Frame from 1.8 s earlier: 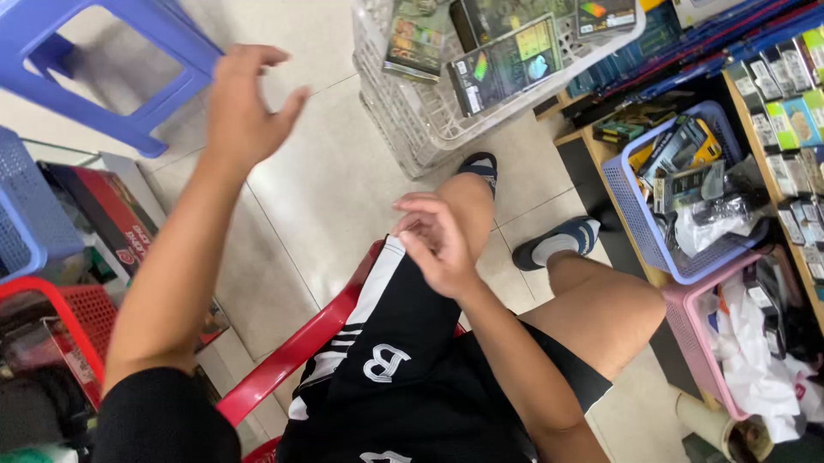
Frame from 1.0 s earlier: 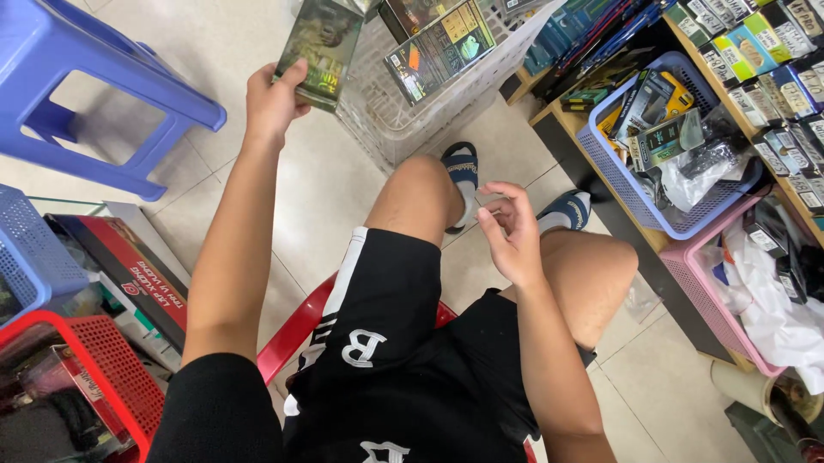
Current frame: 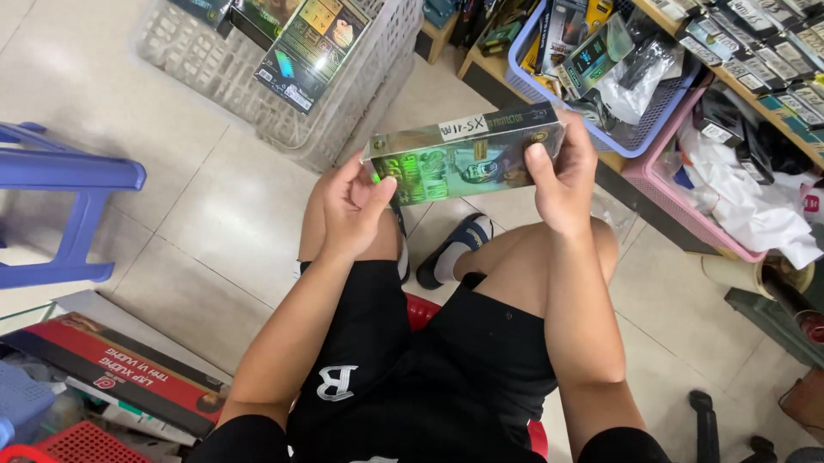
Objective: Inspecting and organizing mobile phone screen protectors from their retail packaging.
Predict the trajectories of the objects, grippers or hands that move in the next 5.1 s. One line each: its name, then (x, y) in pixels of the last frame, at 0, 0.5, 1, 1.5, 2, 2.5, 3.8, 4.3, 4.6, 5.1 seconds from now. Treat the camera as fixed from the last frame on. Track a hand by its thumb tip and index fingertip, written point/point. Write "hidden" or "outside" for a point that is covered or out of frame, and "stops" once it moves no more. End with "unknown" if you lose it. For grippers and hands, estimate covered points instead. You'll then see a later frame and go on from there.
green gorilla-print screen protector box: (463, 157) (454, 160) (392, 181) (378, 224) (420, 191) (386, 184) (364, 195) (381, 146) (348, 144) (244, 142)
stack of white protector sleeves: hidden hidden hidden hidden hidden hidden hidden hidden (457, 181) (431, 155)
black glass screen protector: hidden hidden hidden hidden hidden hidden hidden hidden (475, 186) (499, 170)
left hand: (391, 183)/(383, 145) (346, 170)/(363, 145) (403, 241)/(405, 152) (430, 181)/(407, 254) (423, 249)/(439, 171) (425, 223)/(388, 125) (402, 235)/(345, 146) (465, 242)/(437, 119) (406, 209)/(348, 87) (207, 170)/(230, 95)
right hand: (533, 144)/(537, 122) (529, 129)/(507, 124) (448, 190)/(455, 152) (454, 195)/(454, 153) (477, 164)/(469, 162) (467, 166)/(457, 148) (447, 181)/(453, 151) (462, 189)/(424, 188) (511, 169)/(443, 160) (482, 167)/(471, 143)

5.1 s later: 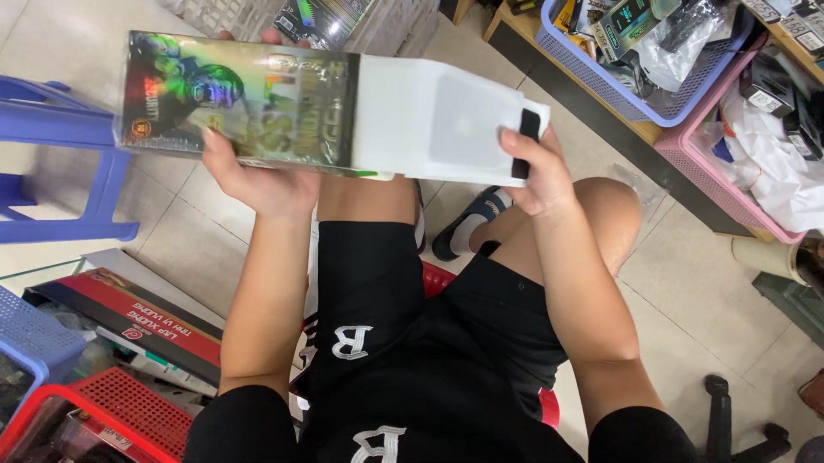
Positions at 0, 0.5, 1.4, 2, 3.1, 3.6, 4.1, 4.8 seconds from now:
green gorilla-print screen protector box: (242, 103) (258, 51) (231, 19) hidden hidden hidden hidden hidden
stack of white protector sleeves: (451, 122) (493, 83) (476, 99) (388, 283) (406, 319) (402, 338) (389, 321) (429, 352)
black glass screen protector: (525, 141) (561, 124) (551, 132) (419, 232) (543, 322) (422, 384) (430, 356) (458, 402)
white paper sleeve: hidden hidden hidden hidden (401, 360) (394, 424) (401, 418) (419, 415)
left hand: (204, 132)/(230, 48) (233, 58)/(257, 46) (243, 35)/(285, 53) (389, 319)/(445, 285) (398, 380)/(455, 337) (387, 397)/(458, 364) (386, 344)/(442, 348) (420, 426)/(486, 396)
right hand: (506, 138)/(496, 110) (545, 119)/(543, 88) (527, 129)/(531, 92) (399, 264)/(381, 195) (640, 330)/(647, 326) (450, 382)/(477, 345) outside/(396, 394) outside/(555, 361)

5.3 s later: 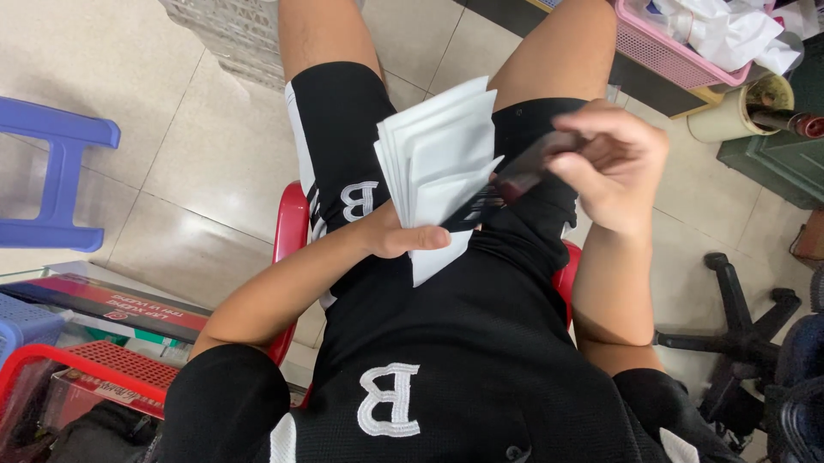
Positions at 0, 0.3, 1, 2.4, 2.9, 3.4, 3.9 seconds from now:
stack of white protector sleeves: (431, 154) (432, 170) (435, 170) (406, 148) (406, 168) (402, 169) (394, 214)
black glass screen protector: (509, 180) (624, 170) (572, 149) (497, 155) (511, 208) (496, 237) (596, 167)
white paper sleeve: (442, 216) (438, 231) (438, 232) (469, 235) (478, 269) (467, 285) (524, 229)
left hand: (447, 236)/(489, 182) (442, 263)/(480, 200) (441, 263)/(489, 196) (434, 223)/(467, 176) (451, 248)/(476, 180) (446, 244)/(469, 179) (363, 243)/(379, 224)
right hand: (555, 156)/(565, 125) (701, 156)/(724, 134) (650, 123)/(680, 101) (537, 113)/(541, 94) (542, 172)/(541, 147) (492, 297)/(501, 203) (556, 215)/(668, 123)

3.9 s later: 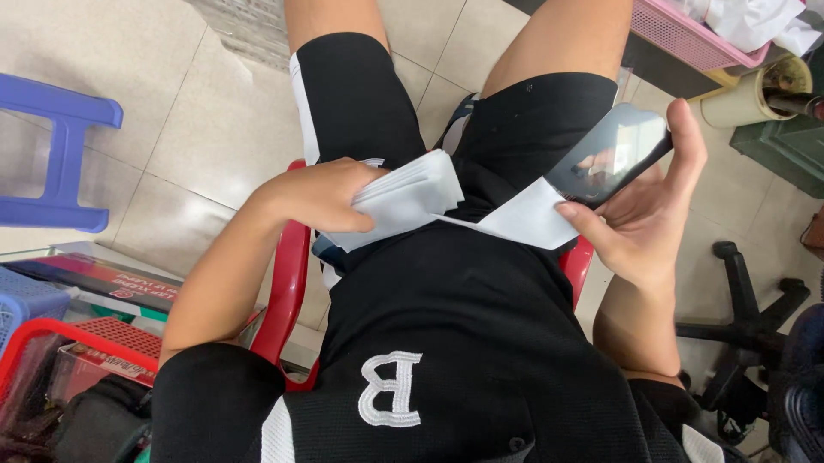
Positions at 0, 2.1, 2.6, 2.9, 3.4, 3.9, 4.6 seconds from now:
stack of white protector sleeves: (399, 199) (375, 210) stops
white paper sleeve: (530, 219) (414, 132) (388, 134) (410, 96) outside outside outside
right hand: (564, 206)/(685, 114) (443, 101)/(429, 88) (423, 113)/(415, 105) (449, 65)/(446, 55) outside outside outside

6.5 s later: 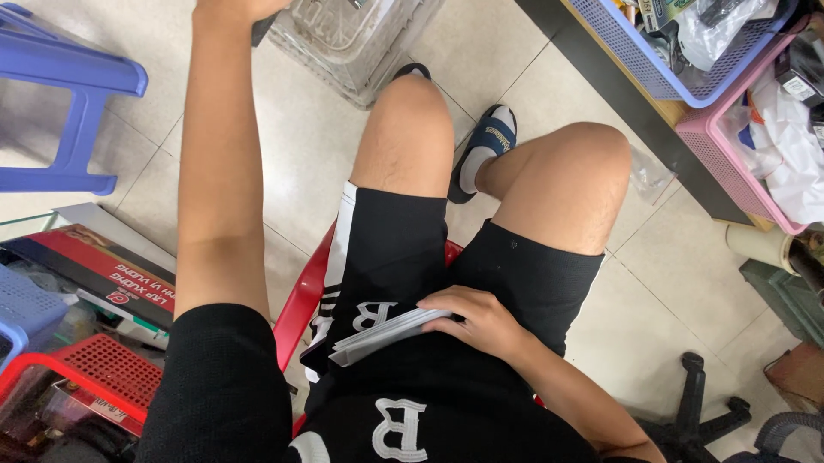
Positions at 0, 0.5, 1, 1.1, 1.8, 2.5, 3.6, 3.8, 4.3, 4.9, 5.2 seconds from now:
white paper sleeve: (399, 322) (408, 315) (445, 283) (446, 263) (488, 226) (508, 222) (562, 251) (556, 244) (538, 190) (460, 104) (467, 108)
black glass screen protector: hidden hidden hidden hidden hidden hidden hidden (611, 232) (545, 228) (493, 160) (496, 163)
right hand: (424, 330)/(421, 303) (450, 300)/(445, 292) (486, 269)/(499, 246) (489, 252)/(507, 217) (554, 209)/(564, 175) (559, 221)/(541, 210) (598, 252)/(608, 237) (640, 233)/(658, 219) (602, 193)/(614, 189) (453, 293)/(440, 253) (462, 304)/(449, 225)

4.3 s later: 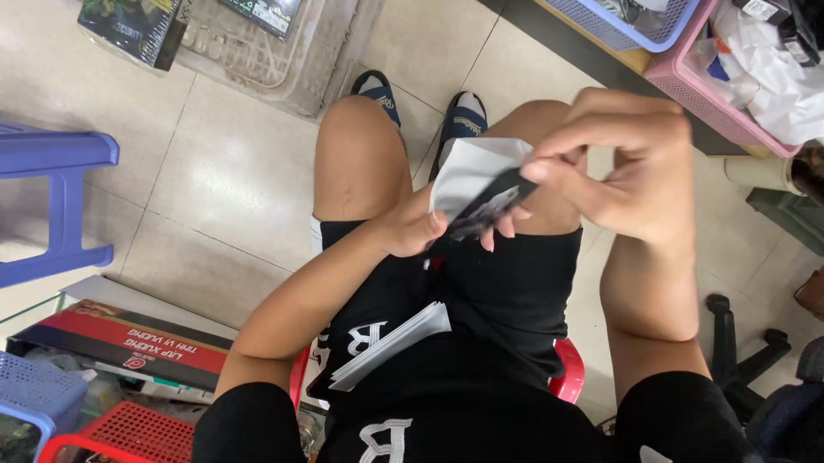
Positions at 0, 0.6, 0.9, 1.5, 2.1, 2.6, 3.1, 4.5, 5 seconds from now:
green gorilla-print screen protector box: (133, 21) (133, 21) (133, 21) (133, 21) (133, 21) (133, 21) (133, 21) hidden (171, 33)
white paper sleeve: (470, 174) (381, 110) (390, 111) (435, 150) (472, 180) (482, 187) (477, 182) (426, 180) (418, 178)
black glass screen protector: (487, 208) (428, 155) (433, 156) (467, 187) (564, 189) (589, 170) (563, 166) hidden hidden
left hand: (434, 216)/(511, 191) (372, 135)/(466, 122) (382, 133)/(461, 116) (438, 183)/(486, 182) (461, 191)/(456, 184) (475, 200)/(475, 186) (463, 182)/(463, 166) unknown
right hand: (530, 161)/(540, 154) (428, 290)/(401, 256) (439, 299)/(405, 227) (504, 164)/(491, 113) (615, 166)/(631, 142) (668, 159)/(723, 141) (604, 167)/(664, 153) (471, 178)/(478, 161) (465, 173)/(471, 158)

